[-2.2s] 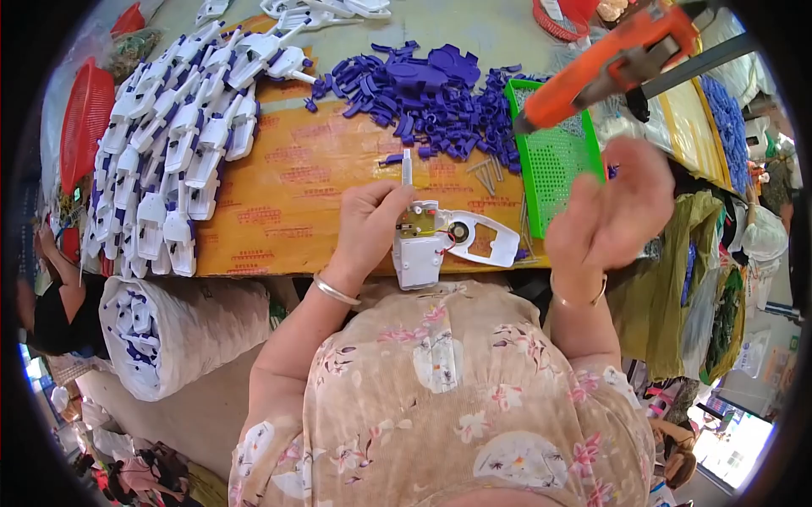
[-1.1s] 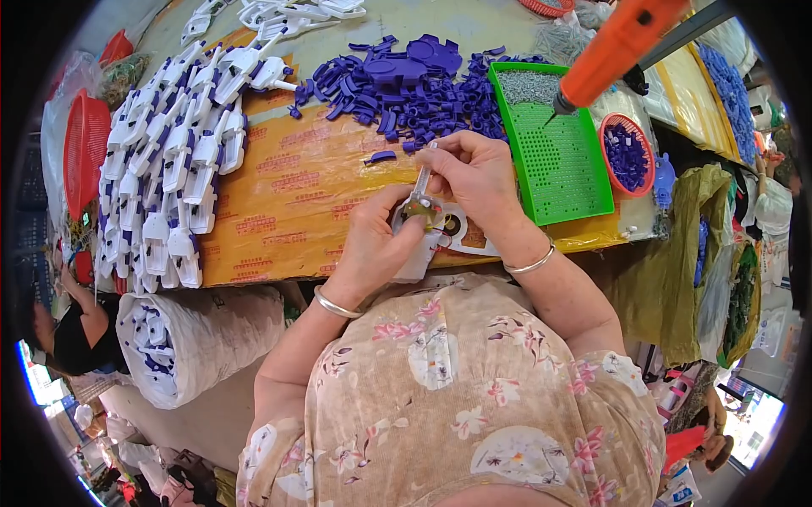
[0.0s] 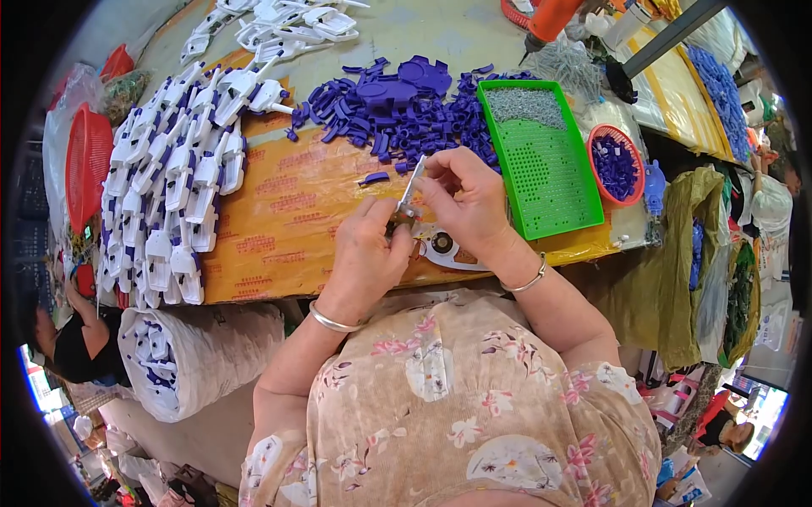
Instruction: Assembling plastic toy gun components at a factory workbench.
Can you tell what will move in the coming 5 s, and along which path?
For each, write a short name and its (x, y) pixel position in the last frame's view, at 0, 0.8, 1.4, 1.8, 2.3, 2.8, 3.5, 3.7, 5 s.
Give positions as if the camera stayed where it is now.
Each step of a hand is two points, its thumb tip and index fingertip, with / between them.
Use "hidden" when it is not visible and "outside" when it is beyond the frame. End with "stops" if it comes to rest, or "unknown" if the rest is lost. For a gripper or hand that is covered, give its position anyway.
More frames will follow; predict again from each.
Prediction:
white toy casing half with circuit board: (402, 226) (384, 238) (395, 243) (414, 264) (417, 265) (418, 264) (420, 266) (420, 266) (415, 271)
thin metal spring: hidden (430, 190) (433, 193) (413, 207) (411, 215) (412, 214) (409, 212) stops
left hand: (401, 225)/(405, 216) (383, 222)/(387, 211) (393, 225)/(399, 204) (409, 237)/(425, 224) (406, 213)/(421, 228) (413, 213)/(428, 222) (407, 214)/(424, 226) (409, 214)/(419, 222) (397, 212)/(413, 225)
right hand: (422, 179)/(430, 172) (441, 176)/(444, 175) (453, 177)/(449, 172) (424, 191)/(421, 188) (419, 195)/(417, 191) (417, 193)/(412, 189) (413, 192)/(409, 188) (414, 191)/(410, 188) (405, 192)/(403, 188)

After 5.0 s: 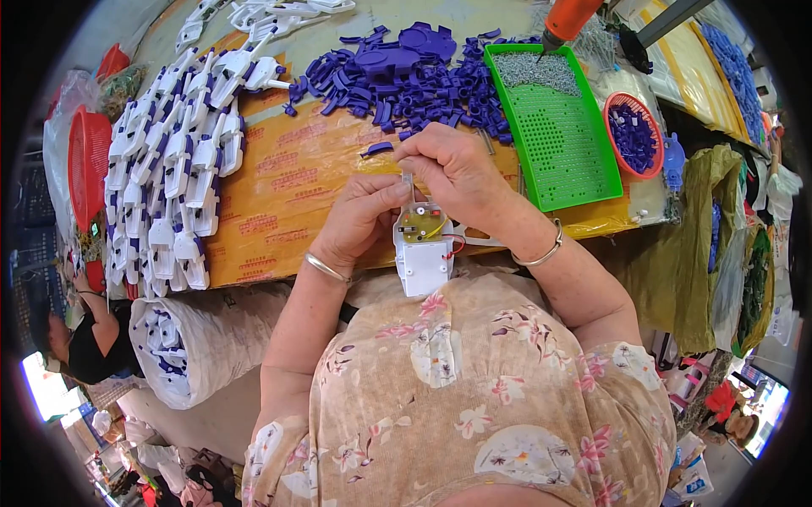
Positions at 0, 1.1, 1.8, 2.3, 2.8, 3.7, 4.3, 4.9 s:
orange electric screwdriver: (574, 14) (574, 14) (566, 25) (641, 64) (648, 95) (657, 114) (519, 100) (511, 100)
white toy casing half with circuit board: (422, 246) (422, 246) (422, 231) (414, 226) (418, 227) (422, 228) (427, 228) (430, 228)
right hand: (409, 163)/(407, 159) (411, 166)/(408, 160) (561, 50)/(548, 16) (600, 97)/(593, 64) (595, 86)/(610, 91) (593, 95)/(604, 106) (390, 173)/(440, 103) (390, 166)/(437, 103)

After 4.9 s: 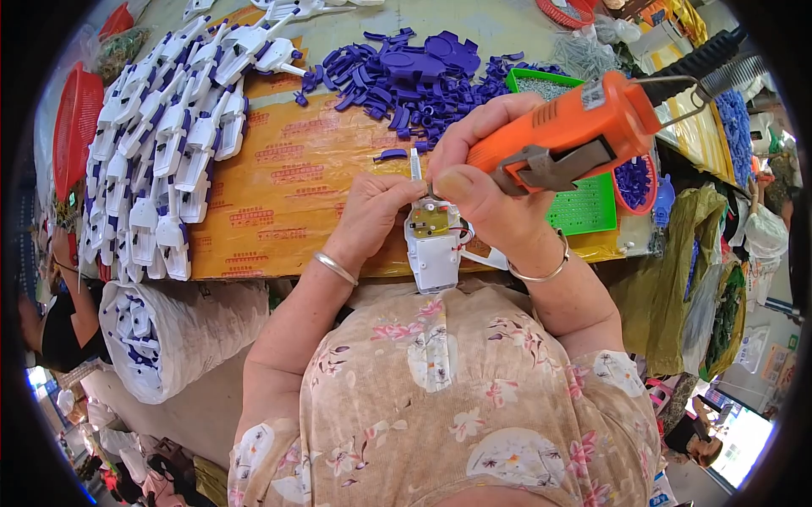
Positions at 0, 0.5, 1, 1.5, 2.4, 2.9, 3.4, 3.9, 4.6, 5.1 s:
orange electric screwdriver: (558, 139) (534, 155) (652, 78) stops
white toy casing half with circuit board: (434, 241) (420, 246) (420, 241) (369, 232) (397, 224) (410, 229) (411, 231) (388, 224) (396, 203) (392, 195)
white toy casing cover with speaker: (481, 250) (481, 250) (481, 250) (481, 250) (448, 207) (453, 210) (455, 206) (448, 213) (469, 198) (471, 202)
small purple knob: hidden hidden hidden hidden (435, 174) (432, 183) (431, 192) (409, 185) (400, 156) (398, 147)
left hand: (421, 181)/(432, 194) (427, 190)/(435, 202) (423, 236)/(436, 197) (376, 237)/(386, 207) (402, 226)/(412, 188) (418, 233)/(427, 192) (417, 235)/(425, 193) (396, 228)/(401, 189) (399, 207)/(394, 170) (397, 198)/(381, 159)
right hand: (429, 182)/(484, 126) (412, 180)/(452, 145) (641, 154)/(661, 122) (468, 176)/(469, 171) (441, 171)/(430, 171) (440, 180)/(431, 175) (439, 183)/(431, 180) (467, 198)/(450, 180) (457, 187)/(460, 178) (452, 216)/(440, 174)

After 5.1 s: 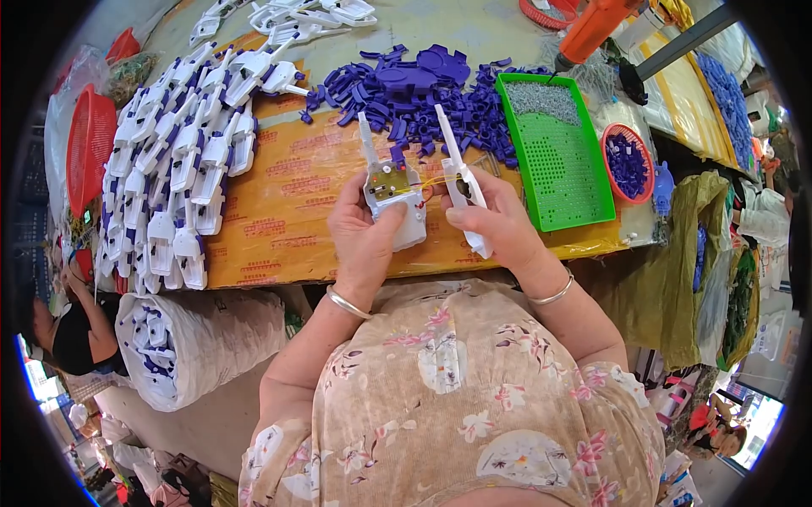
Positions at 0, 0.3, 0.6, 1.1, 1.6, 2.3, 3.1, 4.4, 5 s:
white toy casing half with circuit board: (395, 202) (405, 210) (411, 215) (419, 208) (405, 202) (414, 202) (403, 193) (427, 200) (430, 194)
white toy casing cover with speaker: (466, 200) (435, 199) (442, 198) (465, 194) (432, 212) (453, 195) (437, 202) (448, 199) (452, 192)
small purple knob: (397, 156) (402, 156) (408, 157) (416, 158) (405, 156) (410, 154) hidden hidden hidden
left hand: (399, 204)/(382, 169) (405, 202)/(401, 169) (417, 183)/(410, 168) (427, 197)/(422, 174) (423, 190)/(414, 169) (426, 198)/(415, 170) (424, 194)/(409, 162) (413, 212)/(416, 178) (344, 130)/(336, 128)
right hand: (450, 216)/(437, 178) (430, 241)/(424, 184) (435, 238)/(427, 182) (450, 182)/(444, 175) (425, 252)/(439, 166) (438, 241)/(449, 172) (427, 237)/(456, 164) (439, 232)/(459, 169) unknown

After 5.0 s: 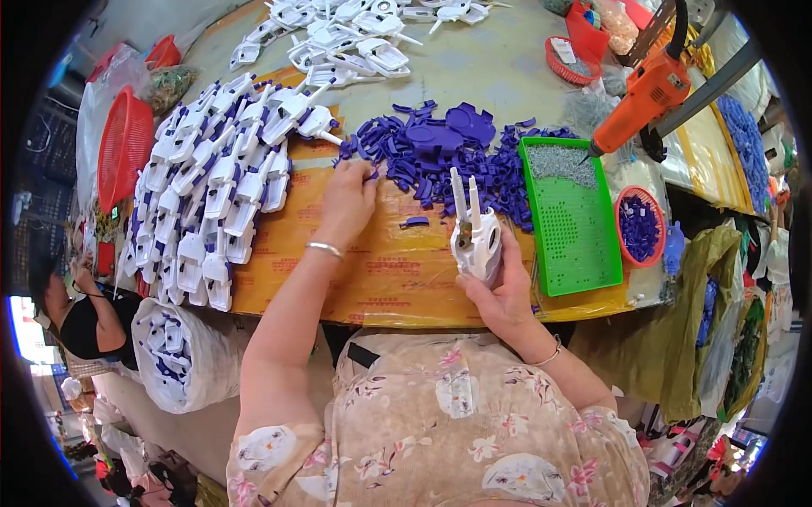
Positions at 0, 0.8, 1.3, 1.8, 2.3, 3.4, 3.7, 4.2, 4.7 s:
curved purple side button: (370, 176) (428, 257) (441, 251) (438, 241) (432, 240) (431, 246) (430, 251) (425, 254) (425, 257)
left hand: (375, 178)/(367, 175) (423, 259)/(428, 244) (436, 255)/(435, 238) (439, 249)/(436, 232) (431, 244)/(427, 236) (435, 252)/(430, 239) (434, 260)/(426, 250) (433, 265)/(440, 236) (437, 264)/(442, 242)

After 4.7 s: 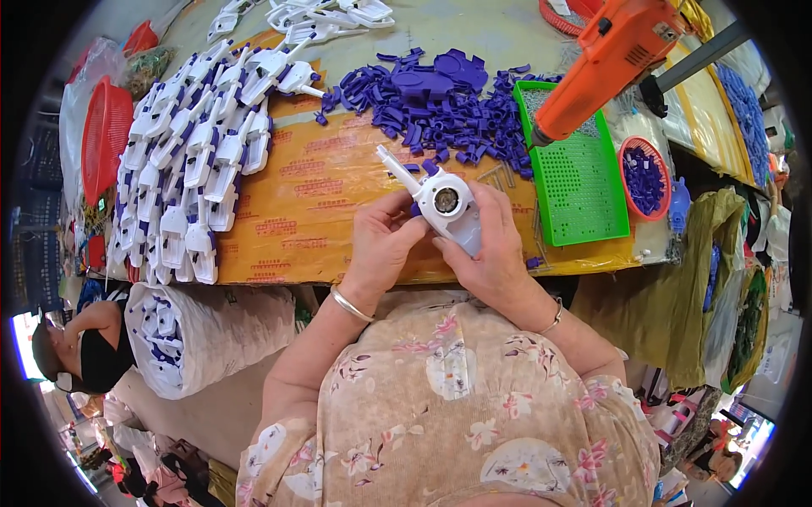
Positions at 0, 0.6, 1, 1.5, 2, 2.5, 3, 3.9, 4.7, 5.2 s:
white toy casing half with circuit board: (438, 217) (442, 218) (444, 219) (444, 220) (444, 220) (441, 223) (432, 219) (398, 194) (421, 237) (435, 225)
white toy casing cover with speaker: (453, 212) (456, 213) (458, 214) (458, 214) (455, 214) (451, 218) (441, 214) (401, 186) (428, 227) (452, 223)
small purple knob: (430, 167) (435, 168) (440, 170) (439, 169) (437, 170) (433, 177) (415, 174) (352, 154) (417, 222) hidden
left hand: (429, 216)/(434, 192) (426, 224)/(432, 192) (427, 224)/(431, 194) (429, 226)/(429, 192) (430, 227)/(427, 192) (442, 229)/(434, 199) (426, 224)/(420, 195) (382, 199)/(378, 171) (410, 258)/(408, 218) (419, 267)/(397, 206)
right hand: (445, 241)/(475, 182) (447, 245)/(481, 185) (448, 247)/(482, 189) (447, 246)/(479, 190) (450, 243)/(481, 191) (449, 247)/(470, 206) (440, 244)/(461, 193) (445, 200)/(440, 206) (436, 252)/(431, 202) (477, 197)/(463, 189)

